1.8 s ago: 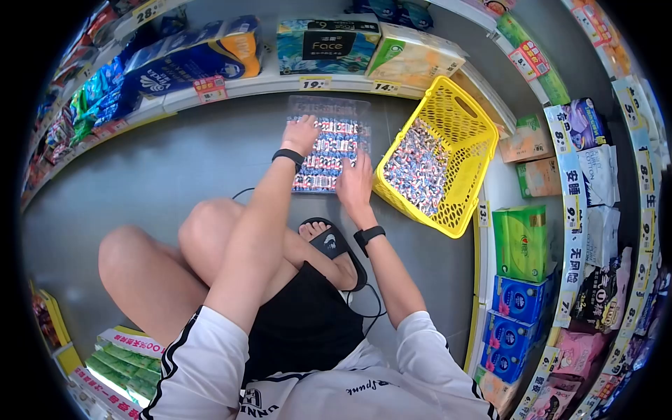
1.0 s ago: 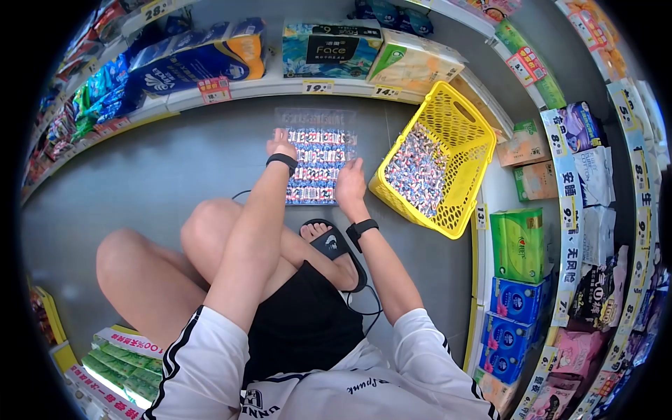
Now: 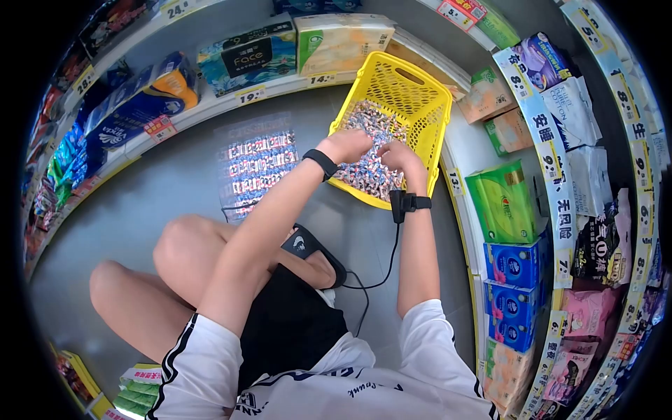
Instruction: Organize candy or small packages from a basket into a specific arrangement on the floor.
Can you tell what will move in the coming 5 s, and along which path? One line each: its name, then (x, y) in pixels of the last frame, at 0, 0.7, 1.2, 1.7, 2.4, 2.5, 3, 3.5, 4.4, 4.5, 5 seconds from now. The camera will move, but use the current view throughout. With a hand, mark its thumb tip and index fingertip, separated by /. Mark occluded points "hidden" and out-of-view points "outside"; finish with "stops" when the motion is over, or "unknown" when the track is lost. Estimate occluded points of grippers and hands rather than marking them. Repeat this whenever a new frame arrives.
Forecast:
small blue-and-white wrapped candies: hidden hidden hidden (379, 155) (323, 158) (311, 160) (281, 166) (275, 183) (275, 195) stops
left hand: (360, 150)/(361, 150) (378, 179)/(372, 178) (380, 183)/(374, 181) (363, 159)/(371, 161) (311, 153)/(322, 136) (303, 154)/(312, 139) (279, 159)/(284, 153) (262, 177)/(264, 173) (269, 198)/(267, 192) stops
right hand: (386, 157)/(380, 154) (378, 176)/(379, 177) (384, 178)/(387, 174) (379, 154)/(380, 150) (326, 165)/(330, 149) (312, 163)/(315, 149) (284, 169)/(289, 160) (288, 185)/(289, 182) (284, 195)/(286, 194) stops

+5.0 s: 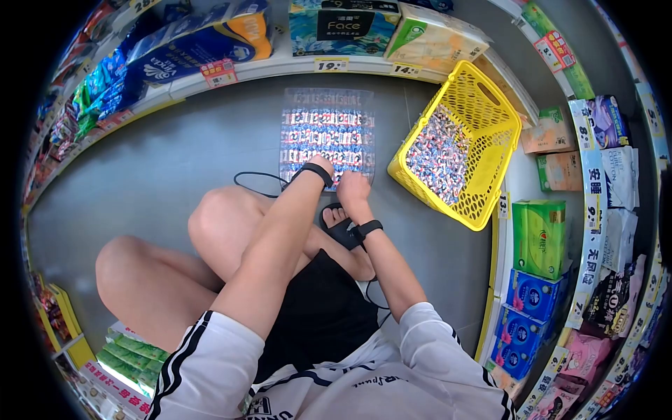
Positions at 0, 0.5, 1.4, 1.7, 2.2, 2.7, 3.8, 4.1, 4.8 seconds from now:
small blue-and-white wrapped candies: (336, 177) (345, 175) (343, 175) (351, 179) (368, 186) hidden hidden hidden hidden
left hand: (324, 175)/(322, 173) (338, 166)/(344, 167) (345, 166)/(358, 162) (351, 157)/(350, 157) (420, 154)/(419, 154) (432, 163)/(434, 164) unknown
right hand: (344, 178)/(347, 178) (345, 182)/(347, 182) (344, 182)/(344, 181) (357, 185)/(355, 183) (439, 163)/(434, 162) (448, 166)/(442, 162) (426, 188)/(410, 178) (425, 183)/(413, 177) (440, 171)/(436, 162)

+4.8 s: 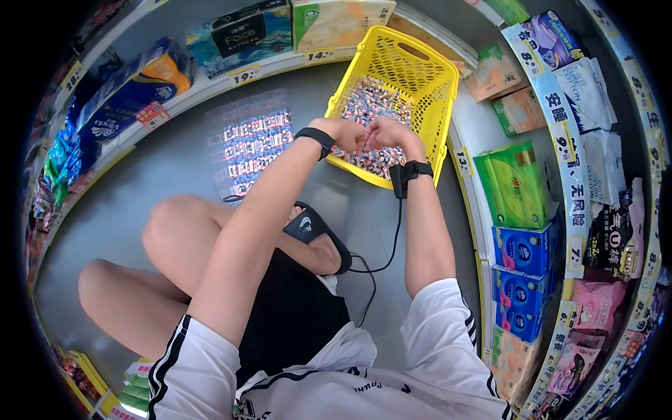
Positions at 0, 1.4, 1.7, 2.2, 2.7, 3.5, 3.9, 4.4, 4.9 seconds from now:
small blue-and-white wrapped candies: (369, 136) (281, 156) (278, 160) (280, 174) (280, 176) (285, 179) (285, 180) (286, 180) hidden
left hand: (350, 150)/(358, 149) (278, 169)/(282, 157) (275, 170)/(281, 159) (262, 180)/(273, 172) (261, 180)/(276, 172) (224, 180)/(229, 175) (214, 154)/(218, 152) (300, 109)/(296, 107) (353, 114)/(355, 114)
right hand: (371, 144)/(366, 136) (285, 174)/(291, 164) (277, 172)/(285, 165) (285, 168)/(286, 167) (280, 170)/(285, 169) (286, 173)/(287, 171) (288, 177)/(287, 172) (289, 148)/(288, 146) (361, 124)/(361, 123)

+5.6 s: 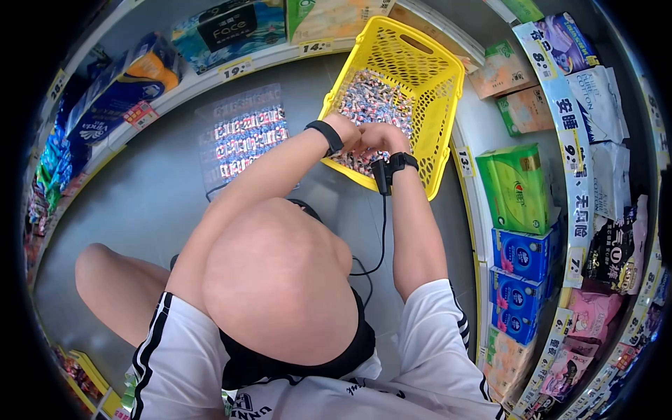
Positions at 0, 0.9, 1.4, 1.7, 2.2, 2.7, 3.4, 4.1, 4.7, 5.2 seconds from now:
small blue-and-white wrapped candies: hidden hidden (368, 131) (371, 120) (313, 121) (249, 132) (269, 151) (277, 173) (286, 175) (286, 176)
left hand: (347, 147)/(348, 144) (337, 155)/(343, 146) (345, 146)/(354, 148) (351, 140)/(360, 136) (298, 116)/(310, 110) (245, 130)/(246, 119) (259, 160)/(258, 150) (271, 183)/(281, 179) (274, 181)/(285, 177) (277, 181)/(288, 173)
right hand: (354, 149)/(347, 143) (357, 149)/(347, 147) (363, 138)/(366, 135) (369, 131)/(367, 123) (324, 130)/(326, 119) (255, 140)/(260, 126) (275, 162)/(276, 154) (281, 172)/(283, 172) (290, 180)/(296, 178) (288, 181)/(294, 180)

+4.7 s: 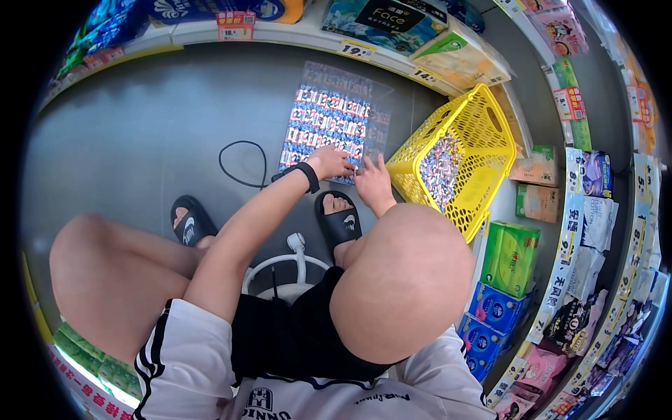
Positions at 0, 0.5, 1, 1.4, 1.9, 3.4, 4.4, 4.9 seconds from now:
small blue-and-white wrapped candies: hidden hidden hidden hidden hidden (423, 170) (456, 134) (387, 92)
left hand: (339, 171)/(349, 171) (341, 172)/(352, 169) (344, 170)/(351, 170) (377, 141)/(388, 141) (451, 157)/(454, 155) (410, 174)/(408, 176) (444, 147)/(447, 143) (378, 104)/(386, 100)
right hand: (360, 178)/(363, 178) (358, 178)/(360, 179) (363, 175)/(361, 174) (386, 173)/(377, 166) (461, 176)/(451, 172) (425, 179)/(415, 175) (462, 141)/(457, 129) (394, 92)/(385, 84)

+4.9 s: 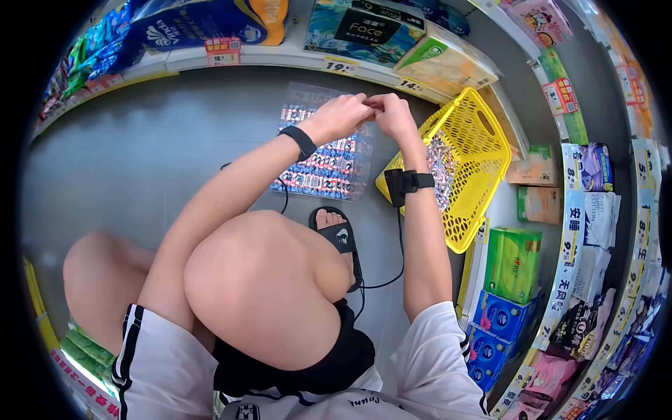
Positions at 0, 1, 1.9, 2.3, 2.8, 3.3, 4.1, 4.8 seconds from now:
small blue-and-white wrapped candies: (370, 106) (302, 117) (298, 115) (298, 116) (294, 113) stops
left hand: (360, 118)/(368, 114) (293, 137)/(297, 130) (287, 142)/(290, 141) (298, 158)/(296, 149) (303, 144)/(296, 134) (302, 142)/(296, 129) (358, 150)/(358, 143) (432, 179)/(438, 176)
right hand: (376, 105)/(368, 98) (302, 115)/(300, 110) (303, 113)/(297, 108) (297, 114)/(294, 110) (296, 109)/(293, 101) (299, 109)/(295, 101) (373, 118)/(362, 105) (442, 174)/(433, 164)

